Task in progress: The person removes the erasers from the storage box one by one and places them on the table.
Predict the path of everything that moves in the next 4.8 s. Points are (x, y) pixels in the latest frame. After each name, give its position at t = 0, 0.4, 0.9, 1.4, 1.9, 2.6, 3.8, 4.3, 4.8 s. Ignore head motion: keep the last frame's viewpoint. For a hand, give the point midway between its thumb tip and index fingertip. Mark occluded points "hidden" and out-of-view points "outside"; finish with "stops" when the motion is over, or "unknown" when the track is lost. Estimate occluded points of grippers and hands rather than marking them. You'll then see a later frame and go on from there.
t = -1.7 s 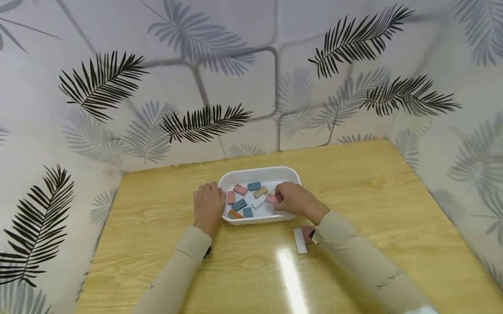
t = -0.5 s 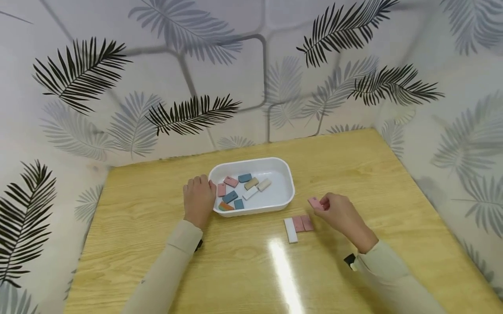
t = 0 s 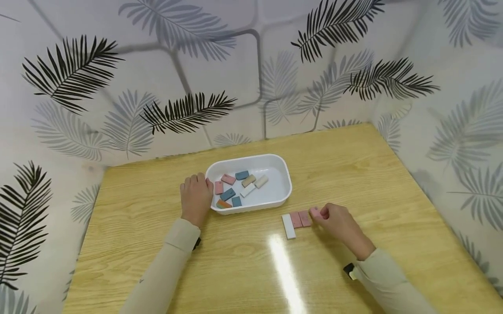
cream eraser: (261, 181) (261, 181) (261, 181) (261, 181) (261, 181) (261, 181) (258, 186) (263, 182) (283, 183)
right hand: (313, 210) (312, 214) (311, 214) (310, 214) (291, 198) (267, 182) (263, 183) (267, 182) (284, 183)

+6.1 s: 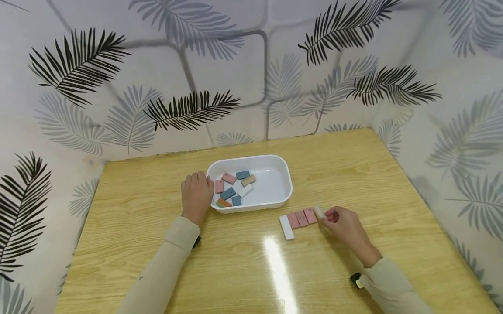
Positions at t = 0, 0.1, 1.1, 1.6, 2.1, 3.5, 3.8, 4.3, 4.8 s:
white eraser: (246, 190) (246, 190) (246, 190) (246, 190) (246, 190) (245, 190) (250, 187) (274, 183) (304, 198)
right hand: (319, 213) (318, 213) (315, 211) (288, 193) (263, 188) (251, 188) (256, 186) (279, 184) (306, 202)

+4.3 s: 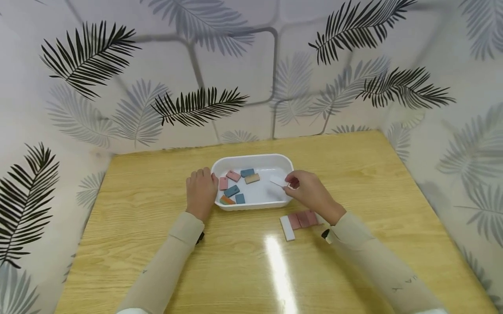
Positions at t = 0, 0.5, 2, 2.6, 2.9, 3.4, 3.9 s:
white eraser: (279, 182) (309, 199) (306, 230) (302, 231) stops
right hand: (284, 184) (311, 203) (309, 227) (306, 227) (304, 227) (308, 217) (294, 190)

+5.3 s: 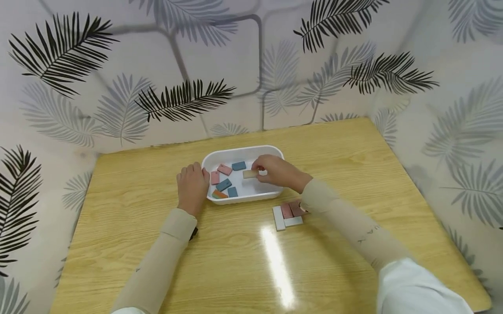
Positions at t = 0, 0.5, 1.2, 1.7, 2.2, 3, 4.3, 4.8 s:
tan eraser: (251, 174) (290, 182) (316, 213) (310, 216) stops
right hand: (257, 173) (293, 182) (317, 209) (311, 212) (311, 200) (266, 181) (245, 168) (251, 170)

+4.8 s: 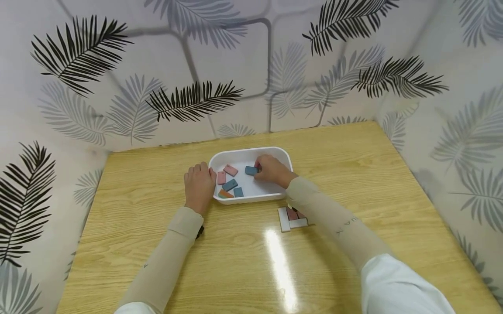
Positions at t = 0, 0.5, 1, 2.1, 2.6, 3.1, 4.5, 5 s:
blue eraser: (251, 171) (267, 168) (307, 173) (328, 202) (324, 205) (324, 205) hidden (323, 204)
right hand: (257, 171) (272, 171) (308, 177) (327, 205) (325, 208) (325, 209) (260, 174) (239, 171)

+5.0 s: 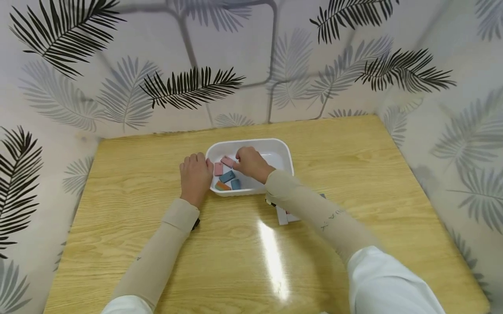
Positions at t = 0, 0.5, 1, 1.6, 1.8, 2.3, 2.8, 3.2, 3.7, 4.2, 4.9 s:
pink eraser: (228, 161) (226, 161) (229, 160) (267, 154) (281, 157) (318, 172) (336, 193) (337, 195) (337, 195) hidden hidden
right hand: (237, 164) (232, 164) (236, 164) (269, 158) (282, 162) (315, 175) (331, 193) (334, 197) (334, 194) (310, 177) (261, 171)

